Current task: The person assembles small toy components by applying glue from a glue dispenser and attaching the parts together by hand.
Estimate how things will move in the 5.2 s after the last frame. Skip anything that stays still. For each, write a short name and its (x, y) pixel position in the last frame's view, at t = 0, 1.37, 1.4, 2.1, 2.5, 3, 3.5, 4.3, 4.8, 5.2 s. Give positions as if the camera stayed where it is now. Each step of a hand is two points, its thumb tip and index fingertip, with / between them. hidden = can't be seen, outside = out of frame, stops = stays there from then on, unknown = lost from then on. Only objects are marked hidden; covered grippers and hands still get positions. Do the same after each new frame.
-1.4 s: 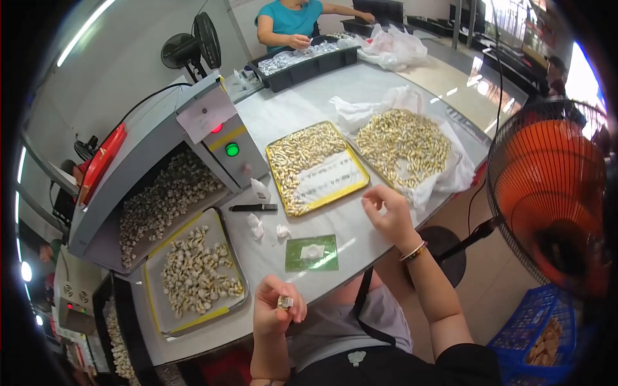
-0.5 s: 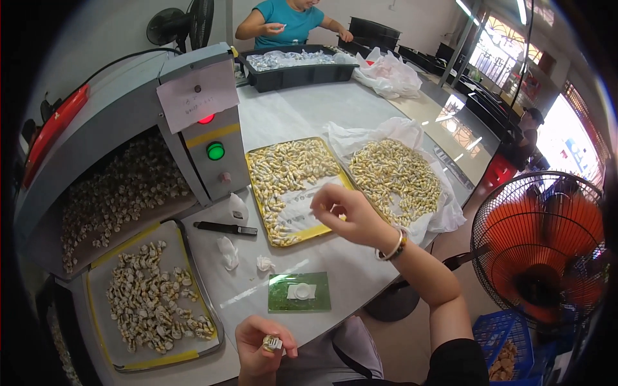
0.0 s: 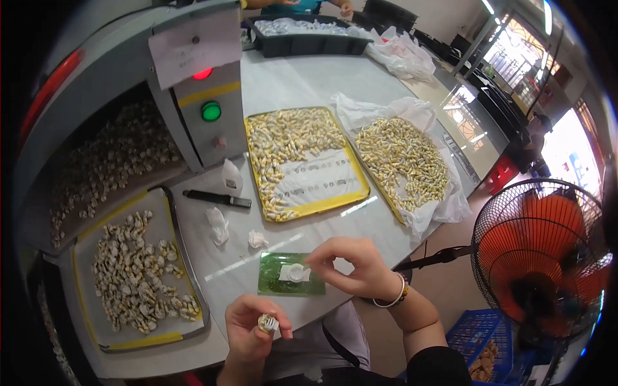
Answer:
white and gold toy torso: (267, 323) (312, 327) (314, 327) (318, 325) (318, 326) (320, 330) (324, 337) (328, 336) (329, 338) (335, 339)
white and gold toy arm: (305, 265) (330, 314) (329, 316) (325, 319) (336, 318) (333, 324) (332, 330) (334, 329) stops
left hand: (258, 335)/(270, 311) (293, 322)/(319, 329) (294, 322)/(320, 328) (311, 326)/(325, 319) (318, 338)/(309, 318) (307, 329)/(325, 325) (312, 331)/(324, 335) (319, 330)/(329, 332) (317, 327)/(331, 335) (321, 327)/(339, 340)
right hand: (320, 267)/(313, 260) (333, 301)/(331, 296) (332, 306)/(329, 302) (331, 318)/(325, 313) (334, 316)/(338, 313) (335, 322)/(333, 319) (337, 333)/(331, 326) (339, 335)/(334, 320) (337, 328)/(334, 320) (336, 327)/(335, 319)

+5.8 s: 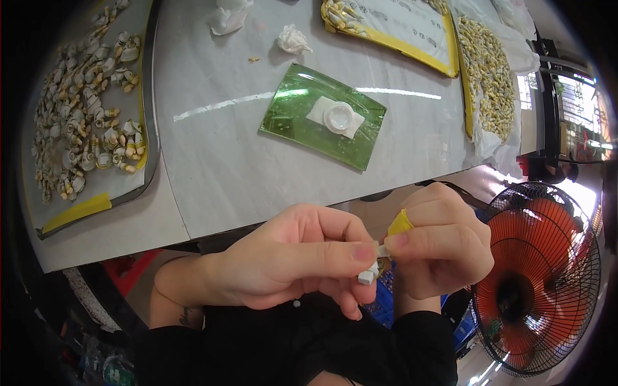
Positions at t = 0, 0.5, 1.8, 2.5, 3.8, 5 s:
white and gold toy torso: (369, 271) (321, 245) (278, 260) (301, 237) (335, 267) (333, 265)
white and gold toy arm: (382, 251) (322, 264) (297, 284) (314, 256) (350, 288) (341, 282)
white and gold toy arm: hidden hidden (346, 127) (375, 232) (353, 267) (334, 269)
left hand: (359, 248)/(371, 266) (314, 264)/(335, 222) (260, 283)/(289, 238) (280, 255)/(306, 215) (333, 297)/(336, 257) (327, 284)/(341, 247)
right hand: (378, 245)/(391, 237) (493, 86)/(496, 76) (373, 133)/(365, 122) (370, 233)/(392, 229) (343, 266)/(363, 263) (346, 259)/(354, 250)

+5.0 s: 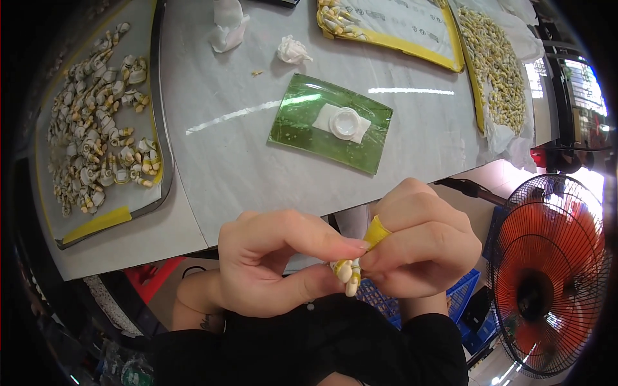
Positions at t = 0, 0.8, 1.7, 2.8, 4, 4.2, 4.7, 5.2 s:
white and gold toy torso: hidden hidden hidden (57, 193) (340, 276) (340, 263) (324, 256) (310, 251)
white and gold toy arm: hidden hidden hidden (423, 60) (368, 138) (352, 128) (361, 117) (357, 133)
left hand: (340, 285)/(352, 249) (104, 170)/(109, 143) outside (41, 195)/(60, 159) (310, 290)/(360, 254) (304, 270)/(359, 246) (290, 261)/(342, 240) (273, 255)/(321, 232)
right hand: (360, 261)/(365, 251) (417, 213)/(423, 202) (430, 6)/(430, 1) (431, 76)/(433, 67) (390, 143)/(389, 133) (371, 133)/(365, 124) (378, 124)/(376, 116) (371, 140)/(372, 128)

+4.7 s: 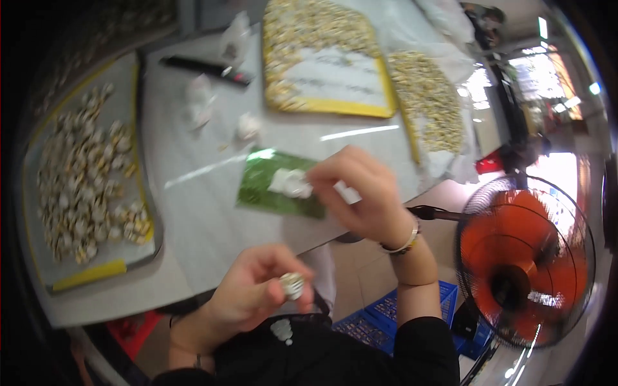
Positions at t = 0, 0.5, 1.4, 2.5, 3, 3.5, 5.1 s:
white and gold toy torso: (292, 286) (281, 284) (273, 287) (270, 285) (268, 283) (277, 278) (326, 287)
white and gold toy arm: (307, 179) (305, 192) (300, 194) (299, 191) (302, 186) (297, 186) (328, 276)
left hand: (268, 290)/(304, 273) (254, 288)/(287, 270) (246, 286)/(279, 274) (240, 285)/(278, 271) (231, 289)/(281, 269) (245, 279)/(293, 267) (310, 269)/(319, 286)
right hand: (322, 182)/(318, 177) (317, 196)/(316, 187) (318, 201)/(312, 192) (311, 198)/(313, 188) (321, 191)/(320, 184) (311, 189)/(310, 184) (343, 270)/(341, 265)

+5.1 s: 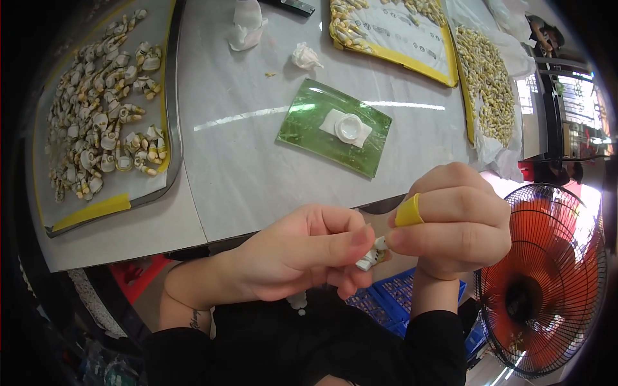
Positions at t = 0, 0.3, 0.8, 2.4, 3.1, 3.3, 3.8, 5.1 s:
white and gold toy torso: (372, 257) (373, 257) (373, 262) (325, 227) (286, 231) (288, 237) (324, 252) (344, 222)
white and gold toy arm: (382, 243) (383, 241) (385, 246) (325, 233) (269, 231) (270, 240) (332, 271) (348, 219)
white and gold toy arm: hidden hidden hidden hidden (474, 96) (472, 122) (400, 134) (375, 225)
left hand: (358, 231)/(361, 254) (360, 230)/(367, 249) (366, 239)/(371, 255) (308, 244)/(330, 210) (260, 238)/(300, 214) (261, 244)/(297, 215) (310, 284)/(335, 223) (321, 228)/(354, 202)
right hand: (404, 239)/(399, 233) (393, 242)/(396, 225) (395, 249)/(396, 232) (494, 97)/(503, 84) (492, 110)/(495, 100) (475, 127)/(482, 113) (410, 142)/(414, 128) (371, 233)/(400, 231)

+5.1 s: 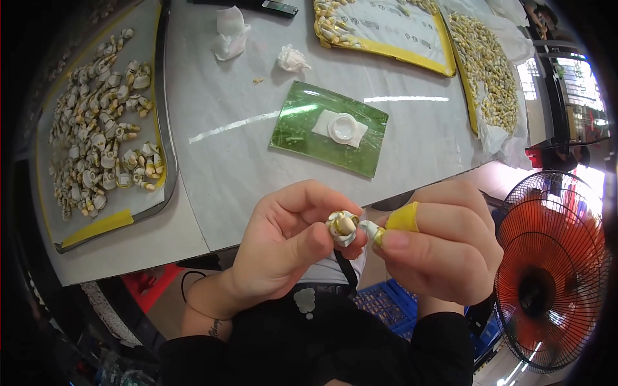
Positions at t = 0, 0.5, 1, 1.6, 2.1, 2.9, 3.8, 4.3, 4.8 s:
white and gold toy torso: (341, 228) (348, 231) (357, 256) (357, 239) (356, 259) hidden hidden hidden hidden
white and gold toy arm: (346, 225) (356, 236) (375, 275) (368, 243) (366, 270) hidden hidden hidden hidden
white and gold toy arm: (373, 231) (372, 233) (373, 252) (355, 228) (356, 265) hidden hidden hidden hidden
white and gold toy torso: hidden hidden hidden hidden hidden hidden (111, 12) (297, 324) (344, 271)
white and gold toy arm: hidden hidden hidden hidden hidden hidden hidden (387, 117) (351, 139)
left hand: (315, 236)/(353, 206) (337, 246)/(349, 216) (361, 292)/(346, 244) (348, 247)/(356, 200) (352, 273)/(368, 235) (99, 22)/(98, 12) (105, 18)/(110, 10) (293, 357)/(300, 313) (323, 285)/(353, 261)
right hand: (370, 238)/(398, 236) (366, 241)/(397, 241) (372, 254)/(388, 252) (386, 239)/(402, 229) (370, 247)/(379, 241) (410, 220)/(417, 212) (412, 10)/(413, 9) (401, 132)/(395, 119) (375, 140)/(364, 132)

